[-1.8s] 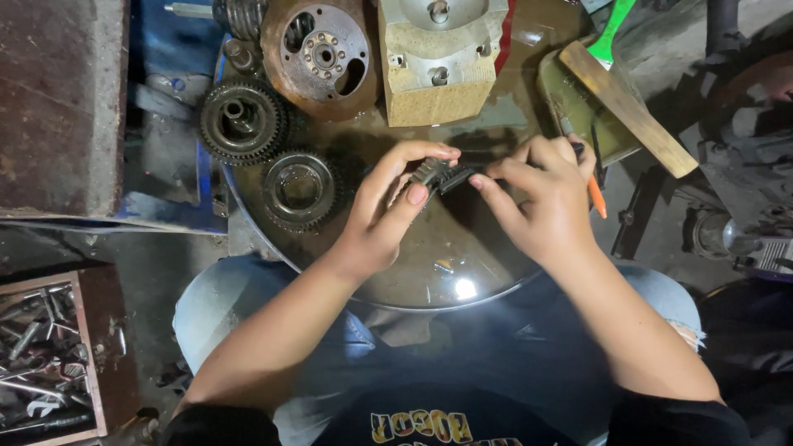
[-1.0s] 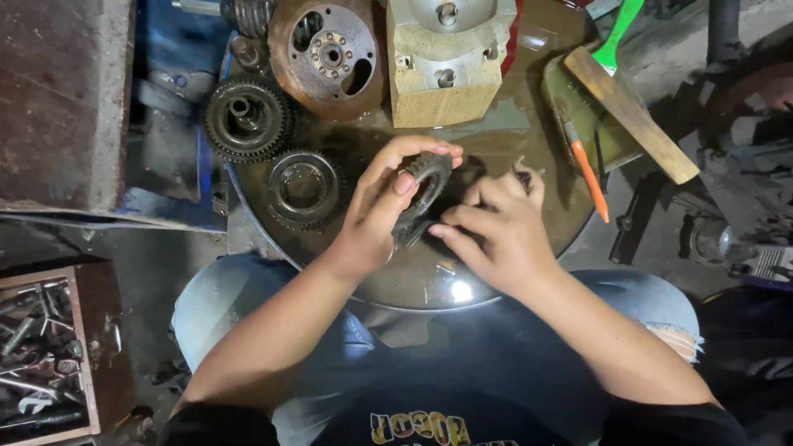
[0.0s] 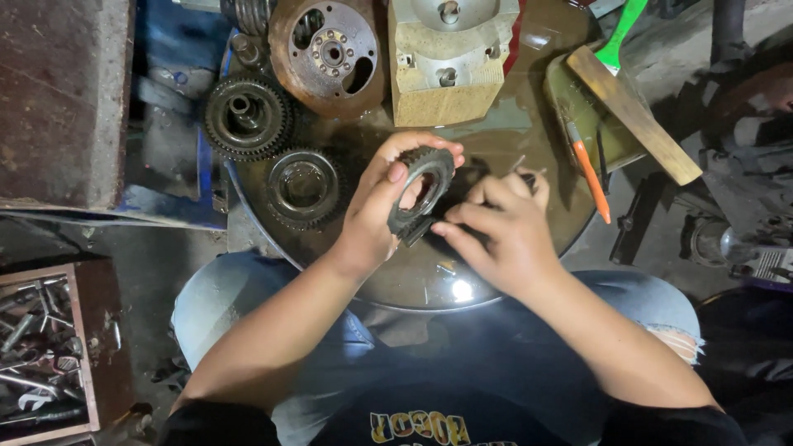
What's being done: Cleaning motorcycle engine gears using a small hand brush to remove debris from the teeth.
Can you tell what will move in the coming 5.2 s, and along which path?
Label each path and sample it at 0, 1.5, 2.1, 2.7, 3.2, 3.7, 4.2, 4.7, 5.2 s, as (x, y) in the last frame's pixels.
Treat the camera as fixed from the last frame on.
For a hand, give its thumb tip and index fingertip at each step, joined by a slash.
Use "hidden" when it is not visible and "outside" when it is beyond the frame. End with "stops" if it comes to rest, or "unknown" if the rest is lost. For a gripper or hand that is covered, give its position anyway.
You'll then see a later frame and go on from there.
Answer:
toothed metal ring gear: (421, 192) (440, 206) (442, 207) (440, 206) (428, 195) (435, 198) (433, 196) (428, 190) (426, 193)
small black hand brush: (436, 219) (473, 190) (460, 212) (449, 219) (447, 186) (451, 200) (448, 216) (463, 214) (453, 221)
left hand: (398, 165)/(439, 143) (414, 175)/(462, 167) (424, 173)/(468, 166) (423, 174)/(465, 159) (414, 161)/(458, 155) (424, 164)/(469, 160) (418, 161)/(465, 158) (403, 156)/(451, 142) (400, 159)/(447, 150)
right hand: (440, 229)/(450, 225) (473, 202)/(490, 198) (456, 220)/(473, 219) (447, 228)/(462, 224) (440, 196)/(459, 195) (445, 209)/(460, 206) (448, 225)/(462, 216) (468, 224)/(481, 220) (453, 229)/(466, 227)

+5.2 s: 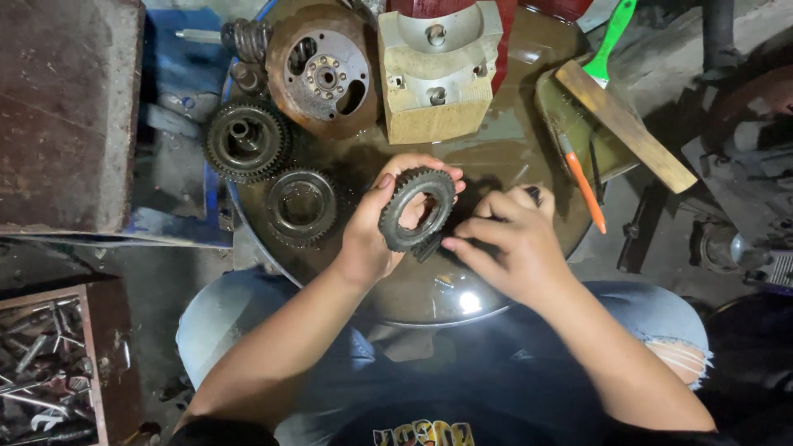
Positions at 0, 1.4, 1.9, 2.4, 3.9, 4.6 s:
toothed metal ring gear: (418, 209) (426, 215) (430, 216) (428, 215) (446, 221) (438, 221)
small black hand brush: (446, 235) (452, 230) (456, 229) (443, 241) (472, 211) (491, 189)
left hand: (390, 177)/(437, 166) (404, 184)/(446, 171) (410, 186)/(450, 173) (407, 182)/(445, 170) (435, 200)/(469, 189) (428, 201)/(458, 185)
right hand: (446, 243)/(459, 241) (454, 236)/(467, 234) (457, 236)/(469, 231) (441, 248)/(454, 243) (471, 219)/(483, 215) (495, 196)/(507, 194)

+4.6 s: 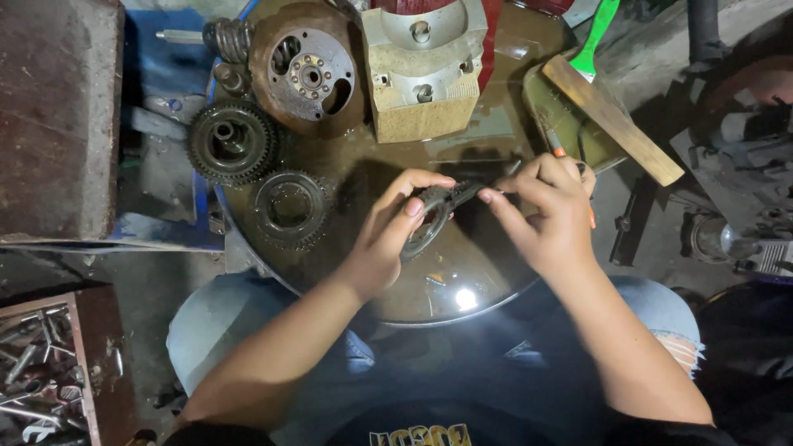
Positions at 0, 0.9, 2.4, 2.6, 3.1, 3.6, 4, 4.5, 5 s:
toothed metal ring gear: (428, 222) (427, 218) (416, 215) stops
small black hand brush: (481, 188) (475, 201) (457, 211) (440, 230) (433, 237) (433, 238) (438, 231) stops
left hand: (417, 201)/(447, 184) (422, 194)/(452, 175) (403, 190)/(431, 172) (401, 190)/(429, 170) (400, 189)/(430, 171) (401, 190)/(431, 170) (401, 189)/(428, 169) stops
right hand: (484, 195)/(497, 193) (480, 204)/(495, 203) (460, 219)/(471, 215) (440, 239)/(452, 235) (435, 241)/(446, 237) (433, 244)/(444, 238) (438, 237)/(451, 234) stops

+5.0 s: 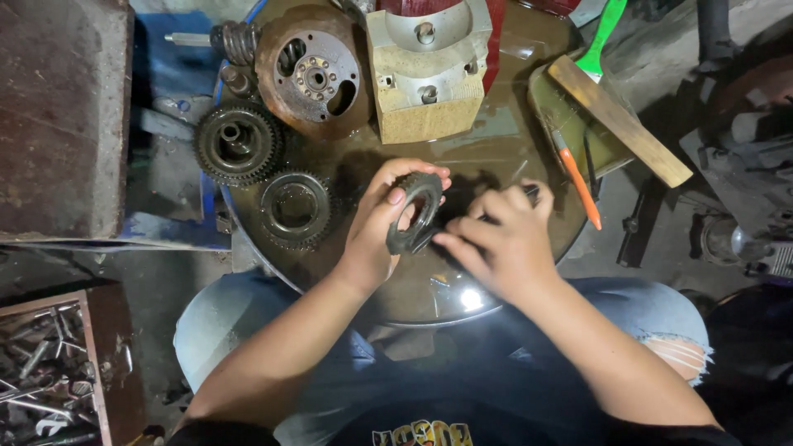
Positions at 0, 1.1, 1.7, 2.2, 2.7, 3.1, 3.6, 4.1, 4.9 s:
toothed metal ring gear: (414, 213) (413, 211) (434, 225) (439, 226) (429, 225) (427, 227) (409, 221) (404, 215) (406, 206)
small black hand brush: (439, 230) (439, 231) (477, 194) (475, 202) (447, 212) (450, 210) (410, 227) (453, 194) (451, 305)
left hand: (402, 190)/(429, 169) (396, 188)/(427, 167) (425, 203)/(453, 189) (415, 202)/(462, 197) (404, 191)/(457, 184) (400, 192)/(455, 186) (382, 178)/(439, 195) (360, 167)/(429, 170) (369, 163)/(430, 165)
right hand: (443, 236)/(455, 234) (441, 240)/(453, 235) (481, 202)/(497, 199) (474, 213)/(488, 207) (447, 218)/(477, 217) (449, 216)/(461, 213) (408, 233)/(423, 222) (457, 210)/(473, 196) (462, 316)/(452, 290)

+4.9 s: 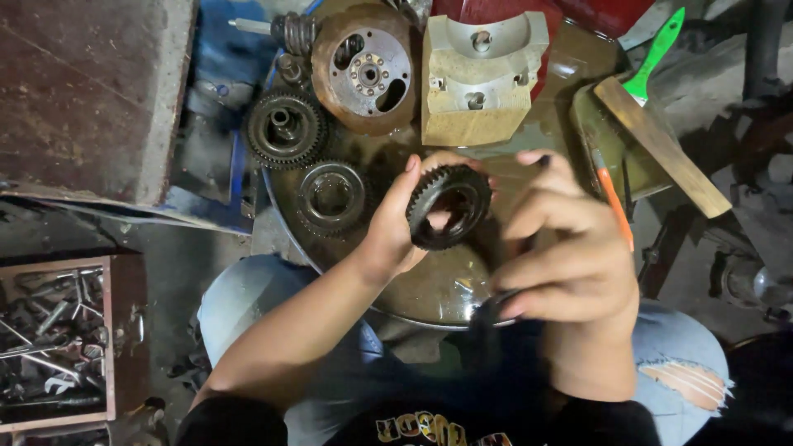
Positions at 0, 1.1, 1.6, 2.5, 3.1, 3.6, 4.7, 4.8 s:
small black hand brush: (493, 305) (473, 215) (469, 222) (465, 238) (494, 212) stops
left hand: (419, 161)/(477, 169) (414, 162)/(461, 161) (421, 167)/(461, 165) (435, 181)/(472, 171) (442, 185)/(475, 174) stops
right hand: (504, 316)/(495, 291) (468, 232)/(490, 218) (465, 238)/(482, 222) (467, 244)/(479, 242) (499, 222)/(511, 220) stops

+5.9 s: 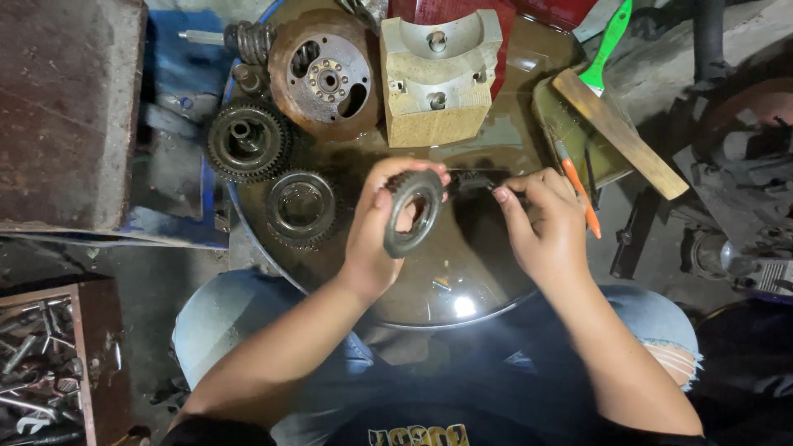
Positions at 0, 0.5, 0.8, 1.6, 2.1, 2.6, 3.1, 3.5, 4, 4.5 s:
toothed metal ring gear: (413, 213) (413, 220) (421, 225) (412, 214) (434, 211) (447, 234) (425, 216) (416, 215) (430, 227) (435, 238)
small black hand brush: (488, 185) (454, 223) (473, 208) (498, 193) (509, 184) (508, 189) (489, 207) (441, 245) (424, 270) (444, 283)
left hand: (382, 187)/(424, 168) (369, 218)/(425, 182) (381, 223)/(435, 188) (378, 201)/(426, 175) (449, 217)/(454, 182) (468, 251)/(476, 213) (414, 192)/(444, 172) (396, 174)/(433, 167) (413, 181)/(452, 184) (418, 182)/(457, 201)
right hand: (500, 192)/(502, 193) (459, 226)/(461, 225) (480, 211)/(482, 209) (515, 193)/(512, 195) (527, 189)/(529, 190) (524, 190)/(523, 192) (495, 215)/(501, 216) (433, 259)/(443, 238) (431, 264)/(432, 250) (443, 292)/(440, 263)

